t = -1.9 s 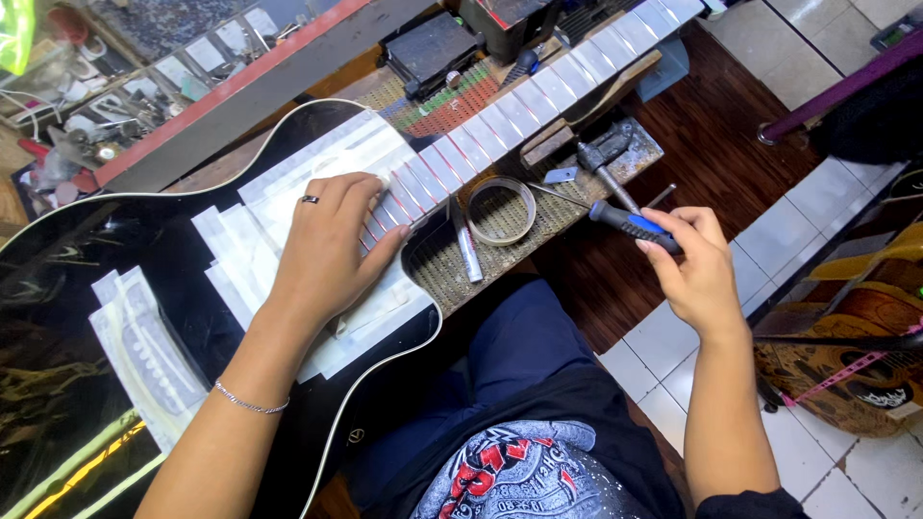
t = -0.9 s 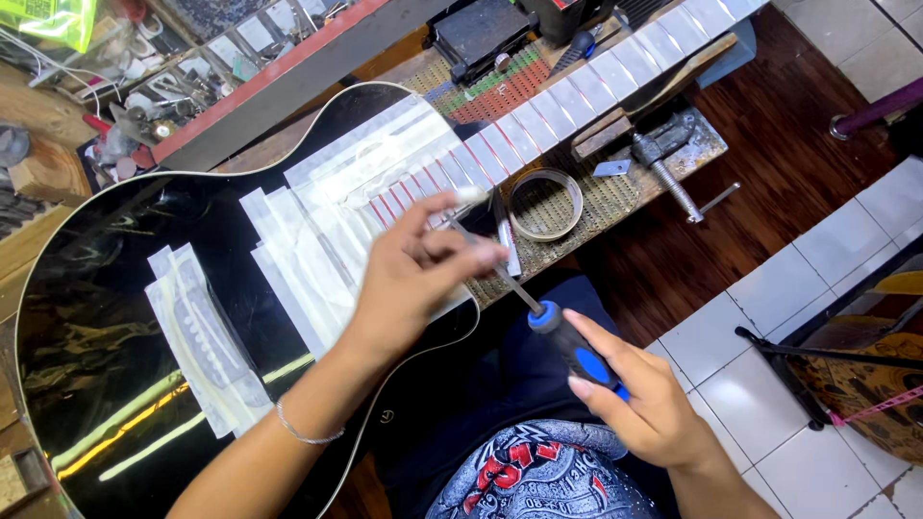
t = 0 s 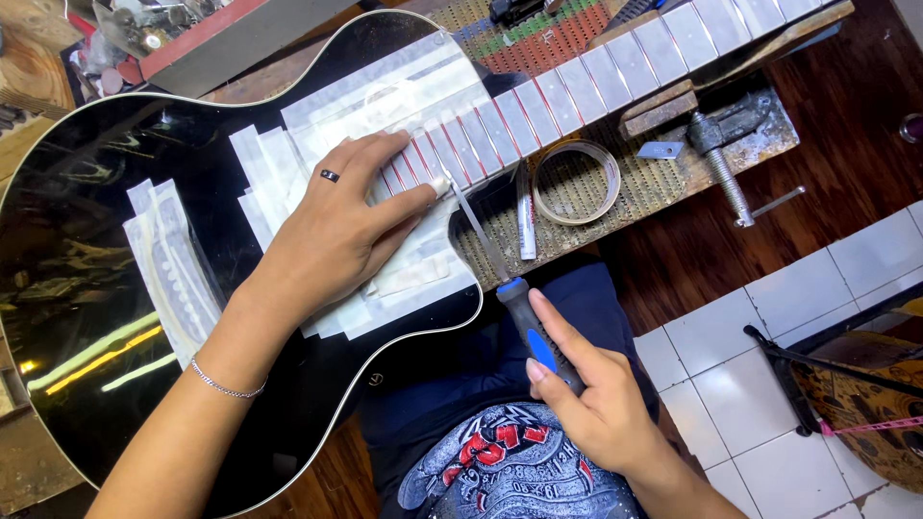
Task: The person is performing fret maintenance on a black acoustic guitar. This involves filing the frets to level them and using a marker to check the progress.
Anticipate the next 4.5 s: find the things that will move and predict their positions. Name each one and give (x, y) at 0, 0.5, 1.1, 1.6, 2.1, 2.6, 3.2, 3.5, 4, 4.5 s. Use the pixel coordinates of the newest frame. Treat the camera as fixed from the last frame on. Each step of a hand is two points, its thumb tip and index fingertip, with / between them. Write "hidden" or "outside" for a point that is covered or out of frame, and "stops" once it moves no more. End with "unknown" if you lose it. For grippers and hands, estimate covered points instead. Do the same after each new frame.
fret file with blue and black handle: (518, 300) (494, 264) (506, 280) (510, 294) (508, 293) (506, 288) (492, 261) (516, 305) (514, 298) (514, 292)
right hand: (532, 369)/(535, 296) (506, 330)/(508, 261) (520, 347)/(518, 279) (533, 356)/(528, 283) (525, 358)/(522, 285) (523, 354)/(518, 286) (506, 325)/(504, 257) (530, 368)/(531, 301) (528, 362)/(526, 295) (538, 352)/(531, 280)

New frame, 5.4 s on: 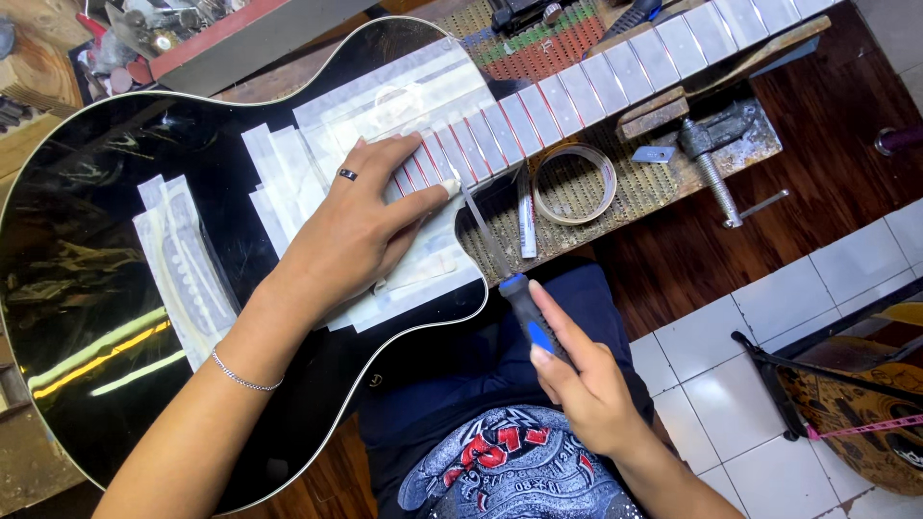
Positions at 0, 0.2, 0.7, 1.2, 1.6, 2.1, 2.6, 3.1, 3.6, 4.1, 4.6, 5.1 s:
fret file with blue and black handle: (519, 294) (508, 253) (534, 293) (527, 297) (510, 285) (501, 264) (515, 277) (516, 258) (506, 263) (505, 270) (500, 267) (501, 260)
left hand: (429, 214)/(445, 192) (430, 214)/(444, 195) (425, 211)/(437, 191) (417, 209)/(435, 182) (412, 213)/(436, 184) (411, 208)/(434, 185) (408, 211)/(435, 184) stops
right hand: (538, 352)/(537, 284) (537, 306)/(525, 242) (568, 340)/(548, 281) (548, 350)/(539, 284) (525, 336)/(524, 272) (517, 320)/(518, 252) (533, 324)/(530, 263) (547, 303)/(529, 247) (526, 312)/(526, 253) (524, 321)/(522, 259) (518, 319)/(516, 252) (520, 310)/(519, 249)

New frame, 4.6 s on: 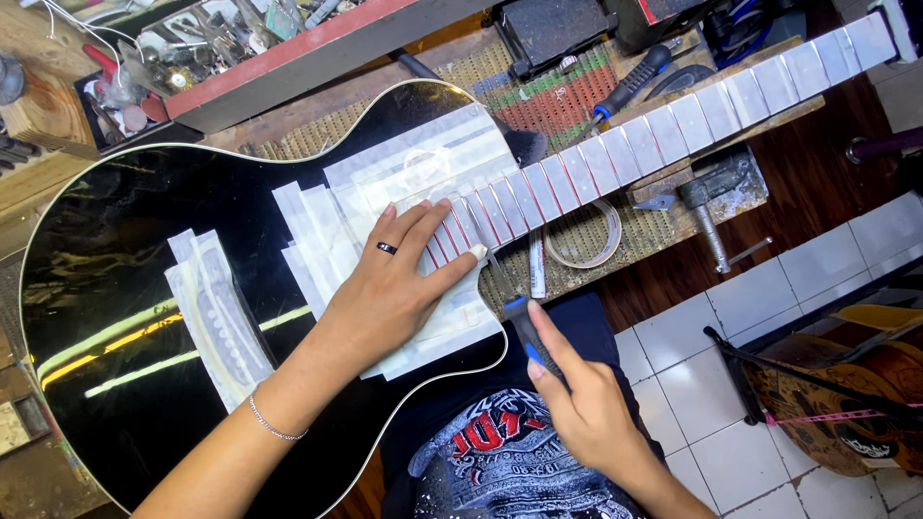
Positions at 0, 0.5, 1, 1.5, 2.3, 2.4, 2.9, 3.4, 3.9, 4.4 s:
fret file with blue and black handle: (521, 317) (521, 310) (521, 312) (520, 298) (518, 314) (522, 321) (532, 341) (535, 348) (521, 317) (525, 325)
right hand: (537, 368)/(534, 302) (540, 360)/(537, 299) (539, 363)/(535, 301) (544, 346)/(539, 288) (529, 360)/(526, 315) (533, 370)/(532, 325) (546, 389)/(543, 344) (549, 397)/(548, 350) (535, 367)/(534, 317) (540, 376)/(539, 323)

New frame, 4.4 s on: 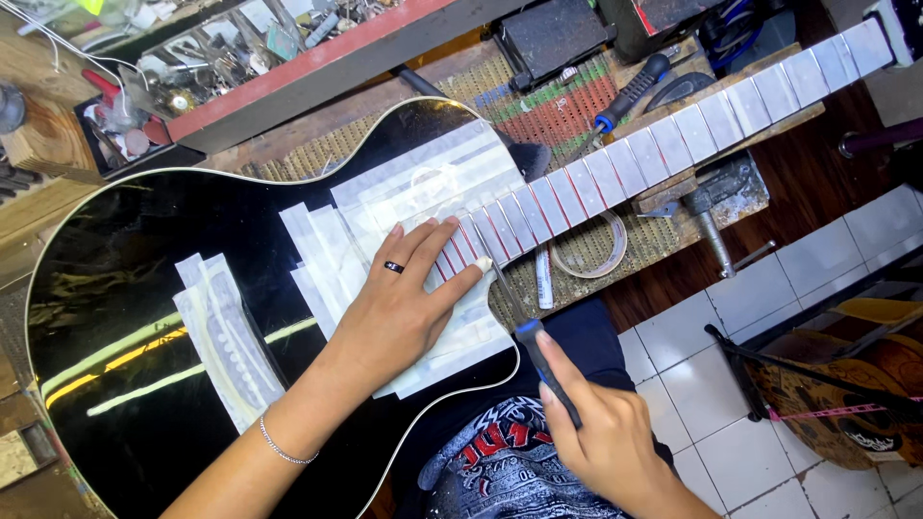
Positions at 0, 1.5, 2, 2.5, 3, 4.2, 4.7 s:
fret file with blue and black handle: (534, 340) (533, 332) (553, 369) (538, 346) (553, 364) stops
right hand: (550, 392)/(547, 338) (547, 382)/(546, 335) (568, 417)/(567, 370) (554, 393)/(550, 348) (578, 413)/(567, 359) (576, 412)/(568, 355) (581, 406)/(571, 349)

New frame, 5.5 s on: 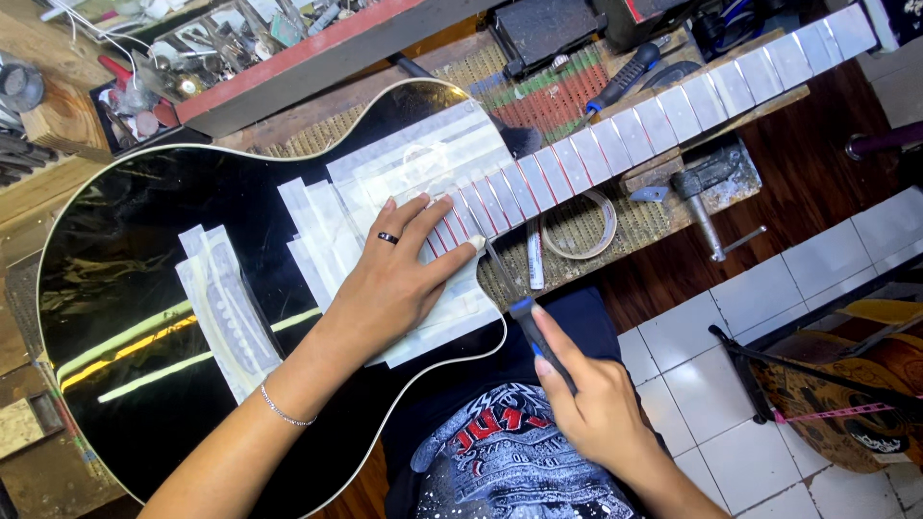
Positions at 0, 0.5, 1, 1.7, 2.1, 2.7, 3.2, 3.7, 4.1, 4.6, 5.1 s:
fret file with blue and black handle: (526, 317) (528, 313) (529, 315) (531, 301) (521, 298) (523, 300) (540, 319) (527, 316) (540, 333) (532, 321) (526, 321)
right hand: (544, 367)/(542, 310) (545, 363)/(541, 305) (548, 366)/(543, 310) (560, 344)/(547, 293) (540, 348)/(535, 292) (543, 352)/(538, 294) (568, 362)/(558, 309) (542, 367)/(540, 311) (561, 382)/(554, 326) (549, 372)/(546, 319) (538, 365)/(533, 322)

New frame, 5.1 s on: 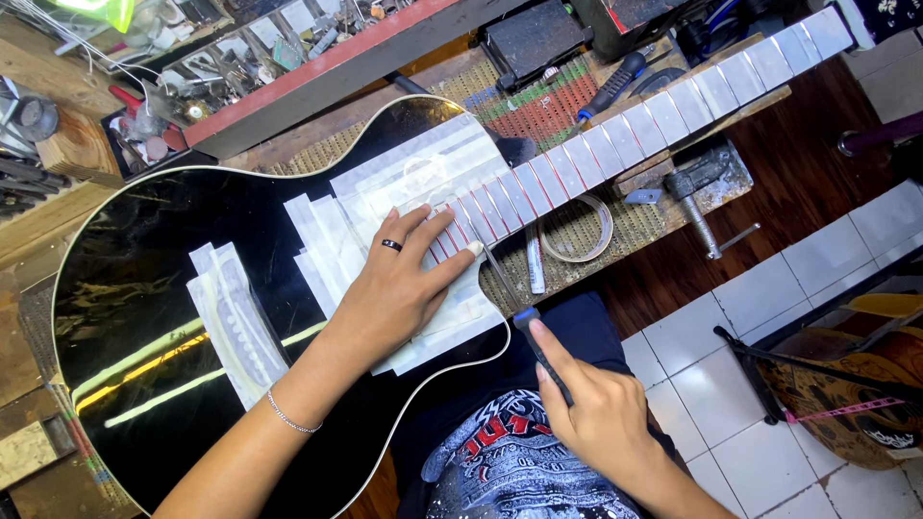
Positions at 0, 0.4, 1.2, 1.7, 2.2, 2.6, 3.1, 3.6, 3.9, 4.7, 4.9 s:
fret file with blue and black handle: (531, 326) (526, 315) (537, 328) (548, 323) (534, 322) (530, 318) (532, 323) (551, 297) (549, 339) (543, 344) (527, 317)
right hand: (545, 370)/(538, 326) (543, 358)/(536, 315) (555, 373)/(550, 327) (564, 372)/(562, 324) (551, 365)/(545, 323) (546, 363)/(541, 319) (547, 369)/(543, 324) (575, 346)/(568, 296) (574, 382)/(561, 334) (559, 392)/(555, 340) (542, 366)/(538, 317)

